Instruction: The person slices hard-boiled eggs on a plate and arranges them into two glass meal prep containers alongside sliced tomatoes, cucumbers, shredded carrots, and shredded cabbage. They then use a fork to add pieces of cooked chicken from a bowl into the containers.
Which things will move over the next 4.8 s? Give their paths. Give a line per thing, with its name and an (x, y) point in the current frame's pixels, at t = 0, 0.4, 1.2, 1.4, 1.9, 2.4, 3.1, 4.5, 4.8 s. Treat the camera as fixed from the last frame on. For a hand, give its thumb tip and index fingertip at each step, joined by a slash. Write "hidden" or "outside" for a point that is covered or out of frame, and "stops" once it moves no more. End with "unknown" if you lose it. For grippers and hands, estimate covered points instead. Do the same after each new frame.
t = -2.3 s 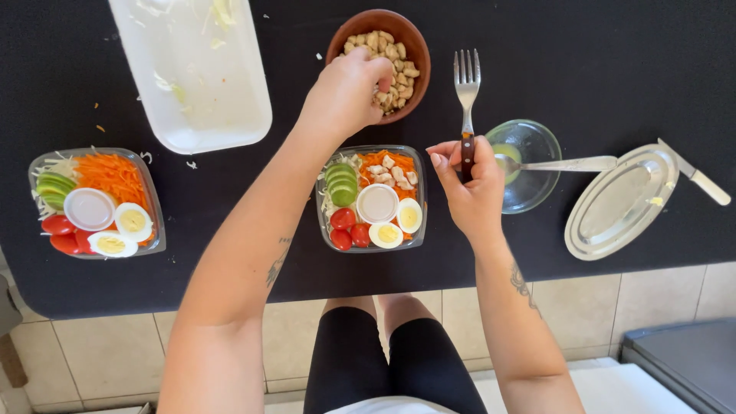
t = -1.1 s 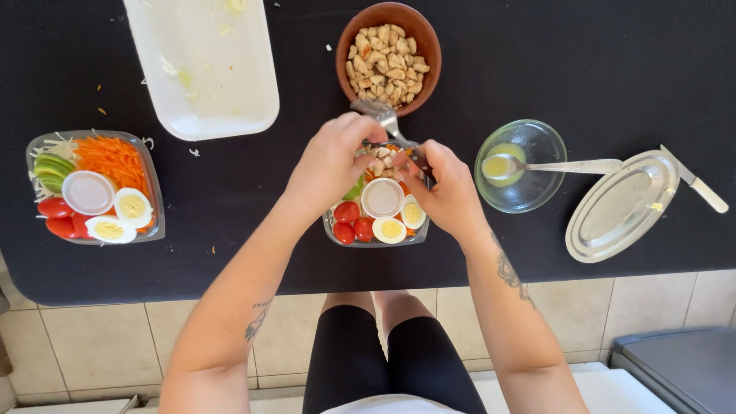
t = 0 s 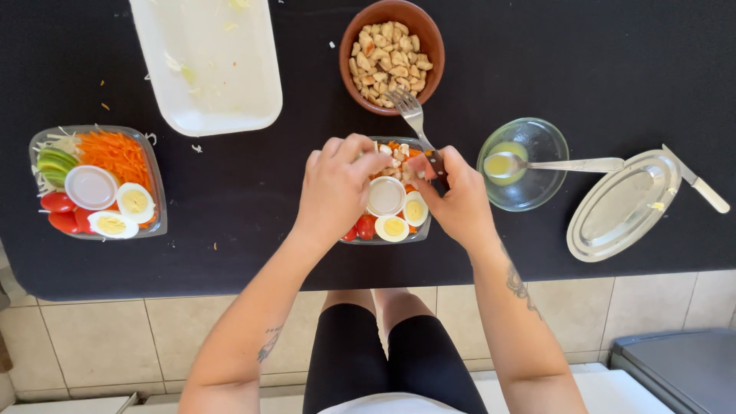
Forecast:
wooden-handled fork: (423, 138) (415, 142) (479, 109) (456, 51) (396, 11) outside (473, 125) (497, 123) (477, 127)
left hand: (363, 175)/(385, 166) (349, 168)/(371, 147) (373, 63)/(387, 31) (377, 67)/(388, 30) (375, 53)/(378, 24) (367, 59)/(359, 37) (405, 169)/(405, 161) (373, 153)/(373, 140) (363, 180)/(366, 174)
right hand: (417, 182)/(432, 179) (416, 189)/(429, 184) (430, 153)/(463, 163) (431, 109)/(455, 100) (408, 81)/(426, 63) (382, 48)/(393, 38) (439, 167)/(463, 173) (451, 152)/(471, 171) (437, 155)/(458, 173)

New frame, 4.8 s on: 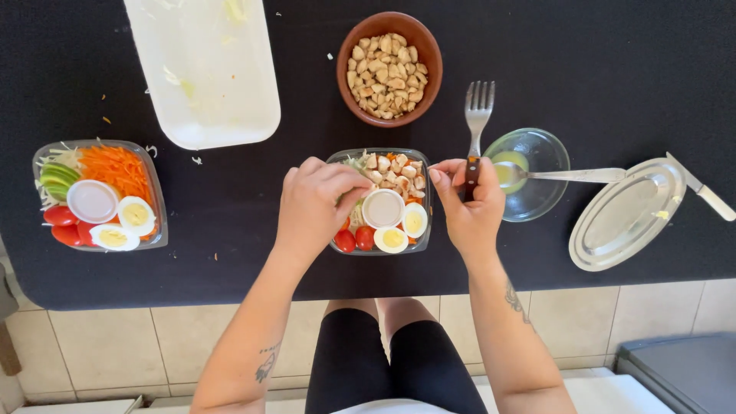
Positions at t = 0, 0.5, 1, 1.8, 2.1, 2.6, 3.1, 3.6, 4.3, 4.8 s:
wooden-handled fork: (475, 140) (486, 94) (514, 127) (498, 148) (508, 144) (464, 159) (468, 163) (510, 136) (444, 154) (503, 146)
left hand: (361, 192)/(364, 187) (372, 89)/(374, 74) (399, 125)/(398, 125) (381, 49)/(382, 44) (403, 104)/(406, 91) (392, 177)/(394, 168) (372, 81)/(373, 76) (410, 141)/(407, 131) (399, 185)/(397, 179) (399, 81)/(407, 83)
right hand: (435, 168)/(456, 187) (444, 133)/(464, 151) (467, 157)/(490, 176) (460, 175)/(482, 193) (465, 171)/(489, 190) (429, 194)/(456, 205) (432, 193)/(453, 207) (455, 166)/(481, 182) (425, 188)/(443, 196) (458, 178)/(484, 194)

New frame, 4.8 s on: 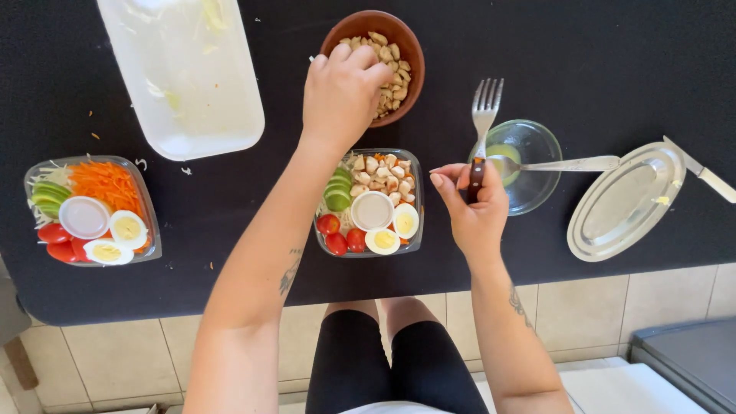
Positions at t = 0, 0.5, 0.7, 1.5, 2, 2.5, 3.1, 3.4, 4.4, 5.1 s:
wooden-handled fork: (482, 139) (489, 142) (483, 144) (461, 141) (474, 136) (488, 140) (474, 146) (453, 130) (423, 145) (493, 244)
left hand: (376, 79)/(384, 80) (333, 69)/(323, 65) (329, 81)/(327, 68) (346, 179)/(345, 173) (351, 78)/(362, 61) (358, 58)/(378, 44) (367, 141)/(368, 127) (361, 177)/(364, 163) (360, 170)/(366, 157) (289, 321)/(283, 295)
right hand: (439, 175)/(466, 189) (447, 174)/(472, 190) (442, 177)/(468, 193) (423, 175)/(445, 191) (430, 171)/(457, 187) (446, 173)/(471, 189) (432, 180)/(459, 197) (415, 174)/(440, 185) (405, 186)/(421, 192) (462, 277)/(464, 269)

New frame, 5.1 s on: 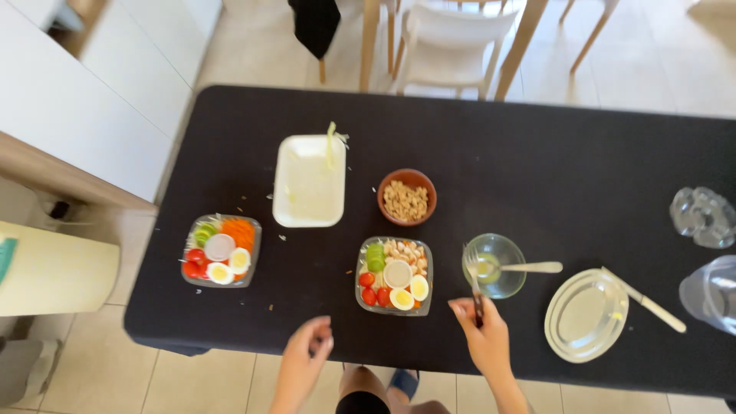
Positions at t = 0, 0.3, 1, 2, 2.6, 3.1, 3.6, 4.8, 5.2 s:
wooden-handled fork: (475, 286) (527, 313) (494, 359) (441, 158) (240, 139) (187, 144) (190, 164) (225, 183) (238, 188)
brown clay bowl: (407, 198) (407, 198) (407, 198) (406, 189) (212, 172) (203, 171) stops
left hand: (328, 341)/(329, 320) (320, 390)/(317, 364) (301, 359)/(305, 335) (260, 294)/(278, 292) (83, 223)/(108, 220) (74, 226)/(94, 228) (92, 220)/(107, 219) (210, 182)/(217, 173) (211, 186)/(219, 169)
right hand: (456, 308)/(458, 306) (491, 344)/(516, 364) (447, 384)/(469, 399) (423, 196)/(433, 184) (225, 176)/(231, 168) (197, 171)/(198, 162) (211, 185)/(207, 174) (212, 211)/(216, 200) (221, 218)/(223, 209)

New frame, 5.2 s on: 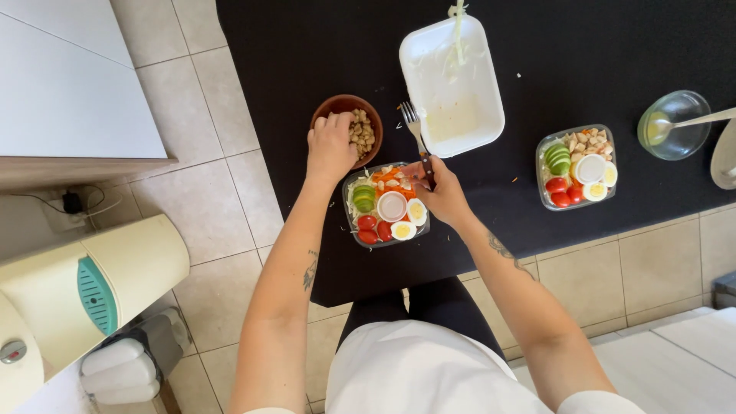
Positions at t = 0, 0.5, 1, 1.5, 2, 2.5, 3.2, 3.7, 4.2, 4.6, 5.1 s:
wooden-handled fork: (421, 145) (427, 150) (430, 138) (394, 101) (367, 105) (384, 94) (426, 150) (439, 151) (453, 153) stops
handful of chicken pieces: hidden (368, 141) (371, 145) (367, 144) (347, 127) (379, 173) (396, 183) stops
left hand: (349, 144)/(352, 120) (365, 152)/(372, 127) (363, 155)/(370, 136) (366, 150)/(372, 137) (349, 136)/(351, 122) (388, 184)/(390, 165) (388, 196)/(405, 177) (337, 155)/(350, 133) (349, 149)/(356, 129) (349, 147)/(356, 129) (349, 138)/(351, 121)
right hand: (415, 187)/(418, 177) (419, 189)/(428, 183) (419, 176)/(428, 170) (388, 149)/(395, 138) (381, 156)/(386, 140) (395, 146)/(396, 134) (418, 191)/(427, 184) (423, 190)/(435, 187) (433, 190)/(446, 189) stops

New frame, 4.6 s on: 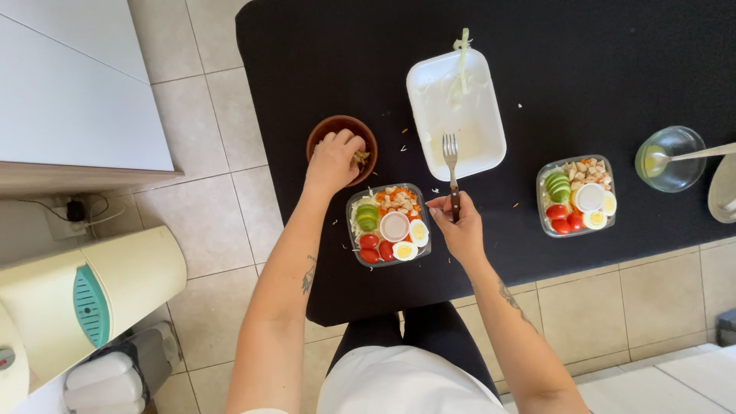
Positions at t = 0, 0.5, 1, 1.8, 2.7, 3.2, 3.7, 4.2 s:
wooden-handled fork: (453, 177) (453, 177) (446, 175) (414, 173) (432, 177) (438, 173) (443, 179) (447, 185)
handful of chicken pieces: (360, 156) (349, 149) (368, 171) (384, 201) hidden hidden hidden hidden
left hand: (353, 166)/(360, 150) (353, 158)/(356, 142) (373, 187)/(375, 163) (379, 209)/(387, 197) (340, 172)/(344, 150) (350, 160)/(356, 151) (352, 155)/(354, 151) (364, 196)/(361, 186)
right hand: (434, 211)/(446, 212) (435, 211)/(447, 212) (428, 209)/(440, 209) (410, 212)/(419, 204) (418, 212)/(427, 208) (423, 211)/(435, 207) (424, 215)/(436, 212) (431, 228)/(447, 223)

